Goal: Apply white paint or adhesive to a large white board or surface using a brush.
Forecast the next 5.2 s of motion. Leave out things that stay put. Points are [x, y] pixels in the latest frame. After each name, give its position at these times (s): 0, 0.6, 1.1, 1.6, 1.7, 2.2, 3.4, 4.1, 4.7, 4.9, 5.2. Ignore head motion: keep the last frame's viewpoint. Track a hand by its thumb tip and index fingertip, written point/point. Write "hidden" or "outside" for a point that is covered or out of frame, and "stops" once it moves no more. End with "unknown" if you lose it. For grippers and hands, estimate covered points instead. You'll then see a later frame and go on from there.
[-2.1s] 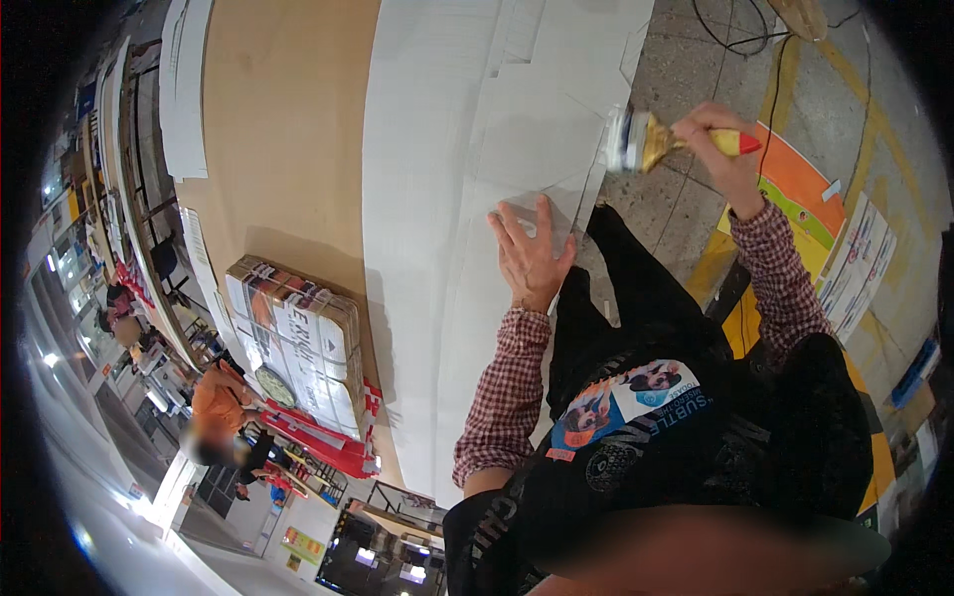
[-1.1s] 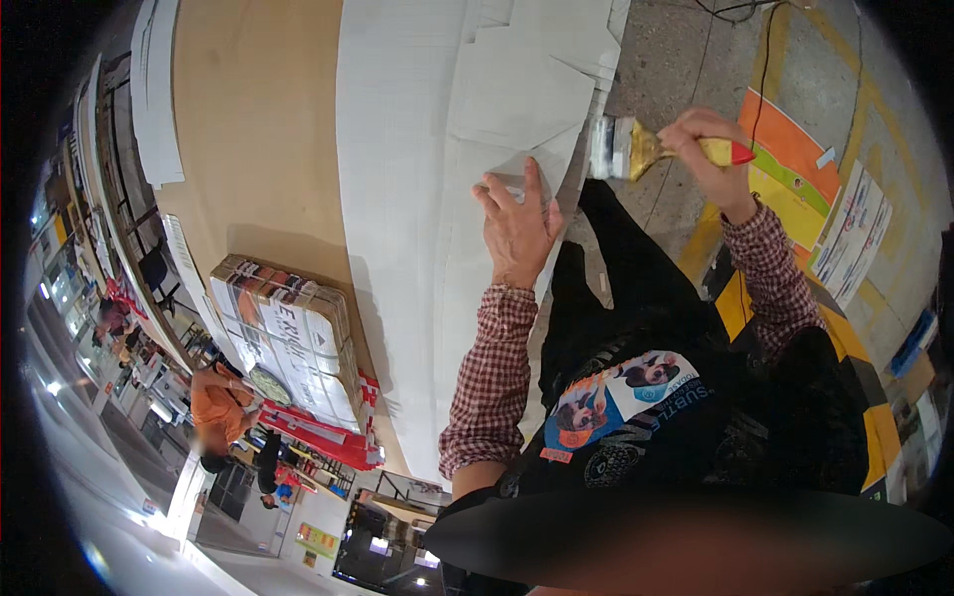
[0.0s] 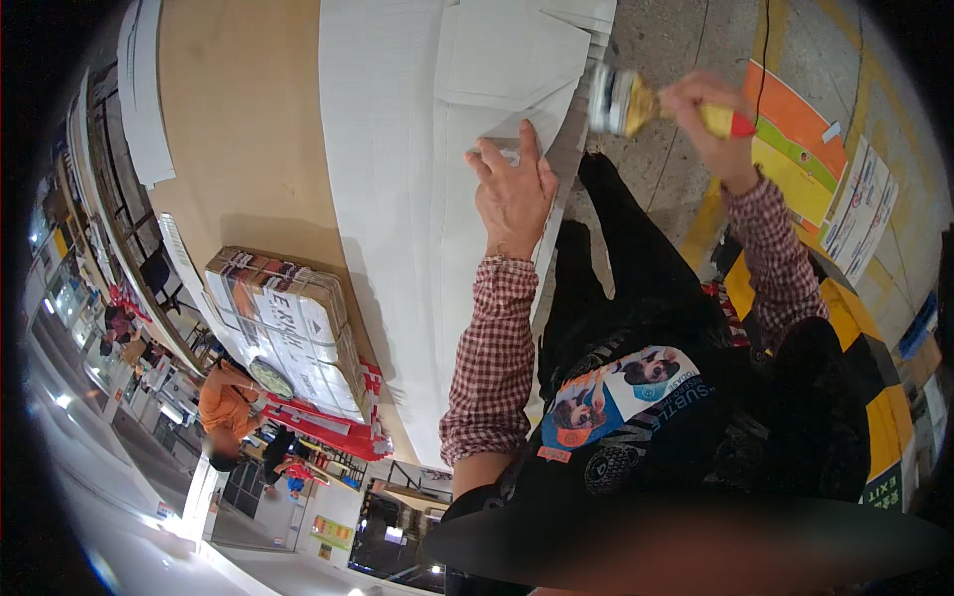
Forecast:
paintbrush with yellow, red-tipped handle: [650, 104] [639, 146] [634, 153] [625, 165] [615, 186] [594, 241] [578, 281] [597, 258] [573, 302] [576, 320] [582, 297]
left hand: [540, 163]/[522, 125] [547, 195]/[510, 160] [533, 186]/[519, 158] [538, 223]/[503, 193] [529, 228]/[502, 195] [521, 215]/[508, 189] [507, 241]/[499, 217] [535, 275]/[492, 250] [516, 270]/[497, 246] [530, 282]/[497, 260] [513, 299]/[484, 278]
right hand: [669, 99]/[670, 97] [658, 139]/[659, 141] [652, 152]/[654, 151] [644, 165]/[645, 163] [632, 189]/[633, 187] [605, 246]/[607, 245] [590, 277]/[588, 276] [613, 262]/[613, 262] [585, 306]/[587, 305] [588, 323]/[590, 322] [594, 299]/[595, 294]

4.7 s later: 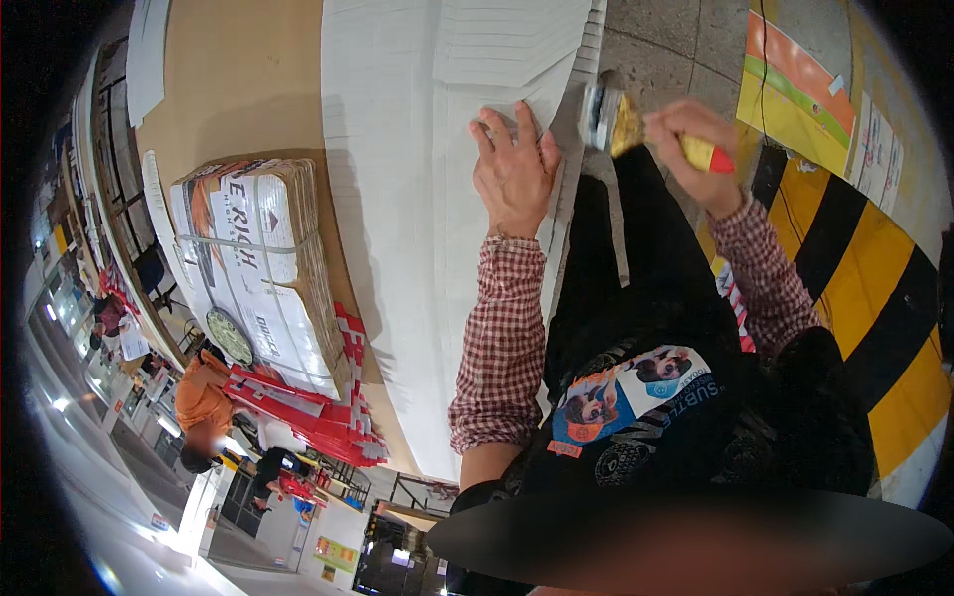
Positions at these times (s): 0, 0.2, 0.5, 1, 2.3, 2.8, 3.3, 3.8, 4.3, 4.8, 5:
paintbrush with yellow, red-tipped handle: [637, 130] [643, 163] [648, 115] [633, 153] [608, 210] [618, 213] [600, 263] [616, 259] [583, 318] [574, 333] [591, 318]
left hand: [545, 135]/[519, 104] [564, 158]/[520, 124] [543, 187]/[503, 157] [526, 176]/[513, 152] [524, 216]/[503, 190] [537, 253]/[497, 227] [520, 250]/[499, 224] [540, 289]/[491, 268] [518, 289]/[498, 265] [526, 292]/[495, 268] [536, 314]/[491, 299]
right hand: [654, 131]/[656, 131] [660, 164]/[662, 164] [665, 115]/[665, 109] [647, 159]/[646, 159] [619, 215]/[621, 211] [633, 216]/[637, 210] [612, 266]/[613, 264] [636, 259]/[638, 257] [594, 316]/[598, 316] [586, 335]/[589, 334] [603, 321]/[608, 315]

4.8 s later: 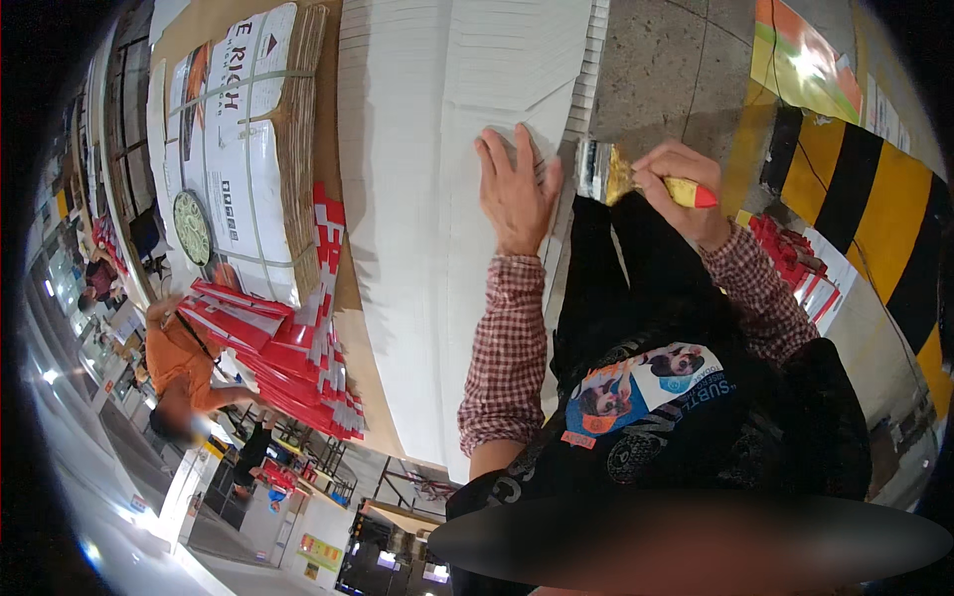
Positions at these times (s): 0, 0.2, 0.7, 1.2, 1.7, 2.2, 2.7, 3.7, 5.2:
paintbrush with yellow, red-tipped handle: [628, 177] [650, 145] [622, 209] [625, 230] [607, 252] [599, 264] [600, 255] [594, 286] [573, 348]
left hand: [557, 159]/[520, 126] [566, 200]/[513, 170] [540, 191]/[522, 164] [555, 226]/[507, 196] [527, 232]/[511, 206] [536, 231]/[510, 204] [523, 264]/[504, 240] [521, 300]/[500, 277] [509, 322]/[499, 304]
right hand: [644, 177]/[647, 179] [667, 146]/[671, 144] [631, 207]/[638, 206] [635, 229]/[640, 229] [616, 255]/[621, 254] [604, 267]/[608, 266] [609, 257]/[613, 255] [606, 289]/[611, 289] [581, 353]/[585, 352]

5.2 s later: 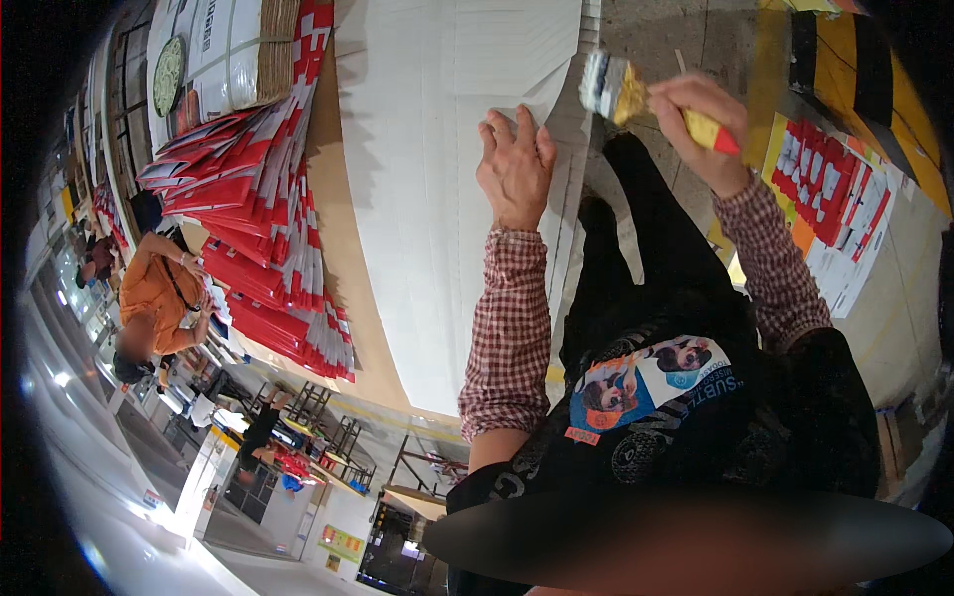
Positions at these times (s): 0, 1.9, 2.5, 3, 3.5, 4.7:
paintbrush with yellow, red-tipped handle: [641, 98] [628, 217] [625, 231] [613, 246] [607, 263] [593, 331]
left hand: [538, 128]/[521, 107] [533, 205]/[518, 184] [544, 248]/[508, 226] [533, 240]/[513, 219] [537, 278]/[513, 257] [523, 311]/[510, 291]
right hand: [655, 104]/[661, 102] [634, 223]/[636, 220] [636, 236]/[640, 234] [623, 254]/[628, 252] [616, 269]/[619, 268] [601, 331]/[604, 328]

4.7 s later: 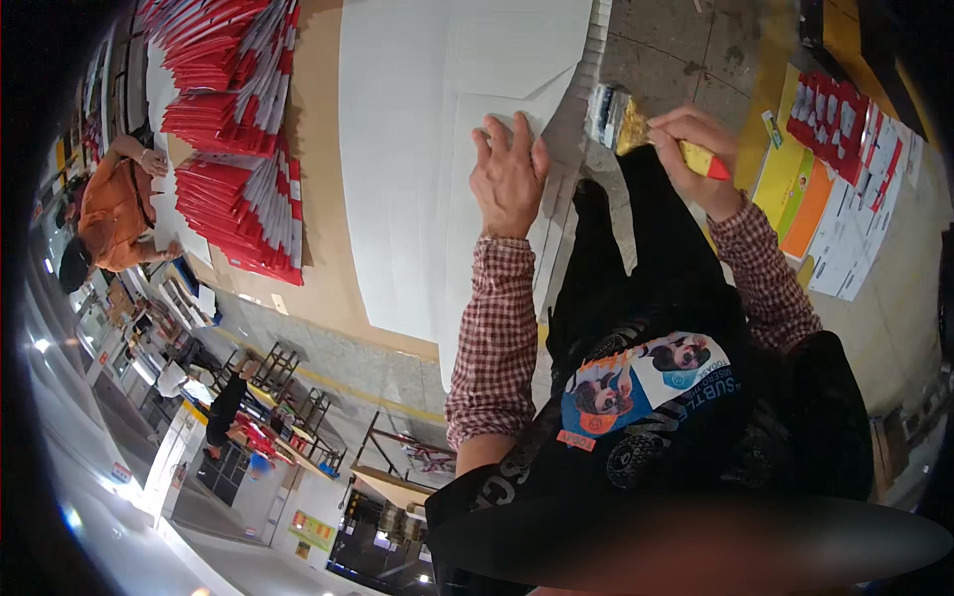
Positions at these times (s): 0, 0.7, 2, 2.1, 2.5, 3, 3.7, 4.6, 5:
paintbrush with yellow, red-tipped handle: [642, 131] [634, 136] [650, 217] [637, 228] [610, 224] [612, 260] [598, 260] [585, 303] [584, 326]
left hand: [535, 139]/[518, 115] [541, 192]/[510, 162] [527, 219]/[507, 192] [526, 219]/[509, 192] [520, 217]/[508, 191] [545, 238]/[503, 212] [520, 249]/[503, 225] [515, 279]/[498, 258] [534, 302]/[484, 283]
right hand: [655, 128]/[658, 127] [648, 144]/[652, 147] [671, 232]/[667, 225] [656, 235]/[653, 231] [624, 227]/[625, 225] [625, 267]/[625, 263] [606, 274]/[607, 271] [593, 315]/[594, 312] [592, 334]/[594, 331]

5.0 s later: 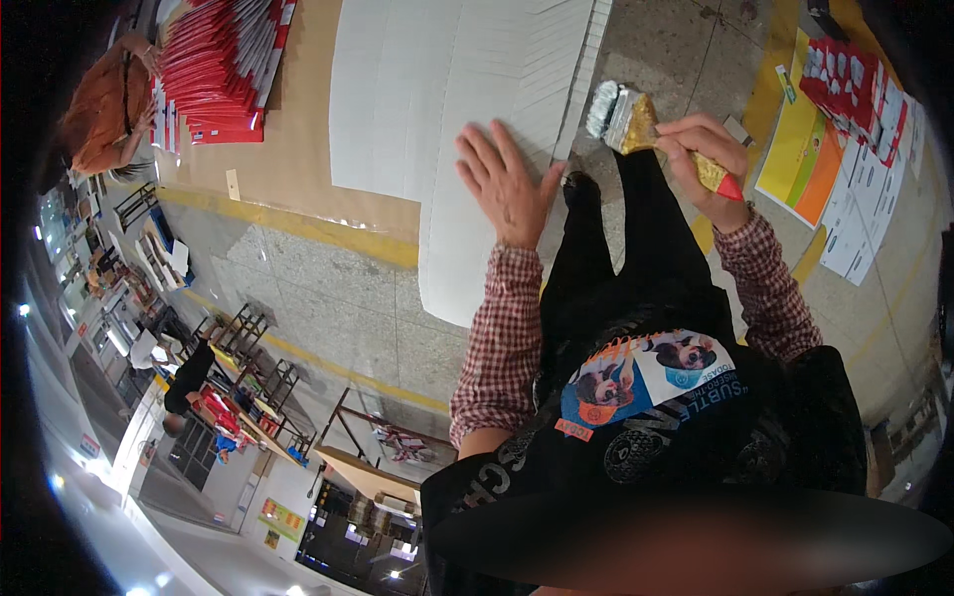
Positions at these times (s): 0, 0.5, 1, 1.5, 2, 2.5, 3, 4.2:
paintbrush with yellow, red-tipped handle: [650, 131] [630, 156] [633, 179] [609, 209] [618, 227] [593, 248] [598, 264] [781, 166]
left hand: [561, 155]/[495, 119] [526, 151]/[503, 129] [542, 198]/[494, 168] [516, 189]/[500, 165] [539, 225]/[493, 189] [513, 217]/[500, 189] [534, 243]/[492, 208] [530, 235]/[495, 206]
right hand: [664, 140]/[664, 140] [643, 166]/[644, 164] [645, 189]/[647, 188] [620, 217]/[622, 216] [626, 234]/[630, 232] [602, 251]/[604, 249] [606, 272]/[607, 268] [804, 174]/[799, 170]

